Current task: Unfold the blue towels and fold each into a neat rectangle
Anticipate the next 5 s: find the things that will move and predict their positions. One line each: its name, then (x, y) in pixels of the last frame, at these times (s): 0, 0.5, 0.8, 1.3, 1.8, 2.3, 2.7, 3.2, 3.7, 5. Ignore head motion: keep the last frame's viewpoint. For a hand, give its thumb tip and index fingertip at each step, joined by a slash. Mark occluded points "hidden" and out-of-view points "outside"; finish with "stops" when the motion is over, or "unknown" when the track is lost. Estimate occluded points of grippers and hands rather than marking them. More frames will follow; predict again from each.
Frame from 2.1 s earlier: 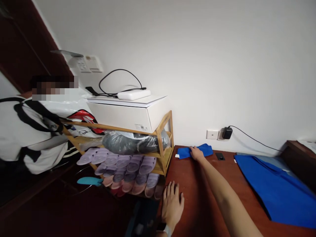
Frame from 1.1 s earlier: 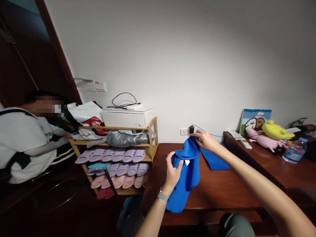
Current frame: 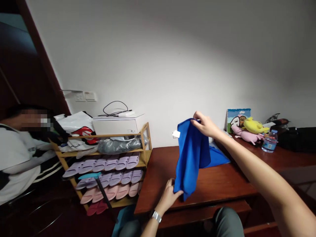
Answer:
blue towel with white tag: (191, 157) (192, 167) (198, 180) (185, 187) (185, 193) stops
left hand: (182, 189)/(179, 185) (146, 165)/(146, 166) (139, 166)/(140, 167) (154, 161)/(154, 161) (160, 187)/(159, 180) (157, 179)/(156, 173) (160, 180)/(159, 174) (160, 179)/(157, 172) (159, 180)/(157, 173) (160, 171)/(159, 168)
right hand: (191, 122)/(194, 122) (239, 131)/(229, 126) (261, 154)/(254, 141) (223, 163)/(221, 156) (210, 182)/(210, 176) (204, 176)/(204, 170) (212, 173)/(213, 169) (212, 172)/(212, 167) (198, 173)/(199, 167) (221, 163)/(222, 164)

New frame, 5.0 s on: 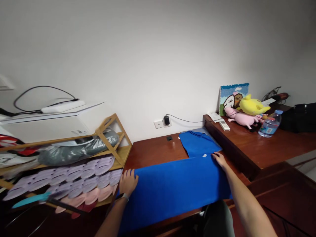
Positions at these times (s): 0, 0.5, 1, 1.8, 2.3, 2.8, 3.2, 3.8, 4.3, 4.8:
blue towel with white tag: (175, 186) (171, 186) (167, 190) (145, 206) (142, 199) (135, 210) (108, 222) (138, 216) (162, 190) (162, 190)
right hand: (212, 154)/(212, 154) (211, 154)/(210, 156) (212, 153)/(212, 156) (125, 178)/(125, 179) (126, 182)/(123, 182) (130, 177)/(130, 175) (159, 162)/(164, 156) (173, 151)/(175, 149) (170, 180)/(170, 171) (163, 171)/(163, 163)

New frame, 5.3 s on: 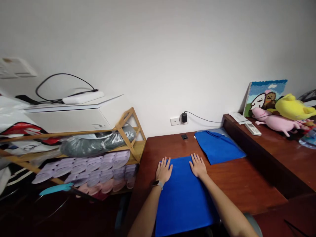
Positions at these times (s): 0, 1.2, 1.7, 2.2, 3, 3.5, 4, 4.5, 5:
left hand: (171, 164)/(170, 157) (161, 188)/(160, 178) (175, 199)/(173, 186) (182, 203)/(181, 188) (173, 194)/(173, 182) (172, 200)/(170, 187) (187, 188)/(187, 176) (169, 185)/(168, 175) (178, 184)/(177, 173)
right hand: (190, 160)/(192, 154) (196, 180)/(196, 170) (192, 193)/(192, 181) (187, 198)/(188, 184) (197, 190)/(198, 178) (200, 191)/(200, 179) (190, 185)/(190, 174) (201, 182)/(203, 172) (199, 180)/(199, 168)

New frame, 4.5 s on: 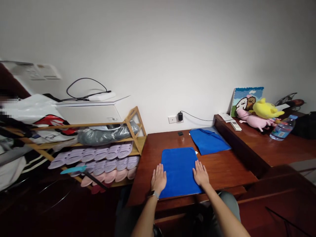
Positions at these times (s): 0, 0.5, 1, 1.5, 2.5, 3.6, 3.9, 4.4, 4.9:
left hand: (166, 172)/(165, 164) (173, 170)/(173, 162) (178, 167)/(178, 159) (167, 167)/(167, 160) (176, 162)/(177, 155) (175, 157)/(176, 151) (174, 157)/(174, 151) (161, 155)/(161, 150) (166, 173)/(166, 165)
right hand: (192, 169)/(194, 162) (190, 165)/(191, 158) (181, 166)/(180, 159) (190, 163)/(192, 157) (180, 160)/(181, 154) (177, 156)/(177, 151) (179, 156)/(179, 150) (191, 150)/(192, 146) (197, 167)/(198, 160)

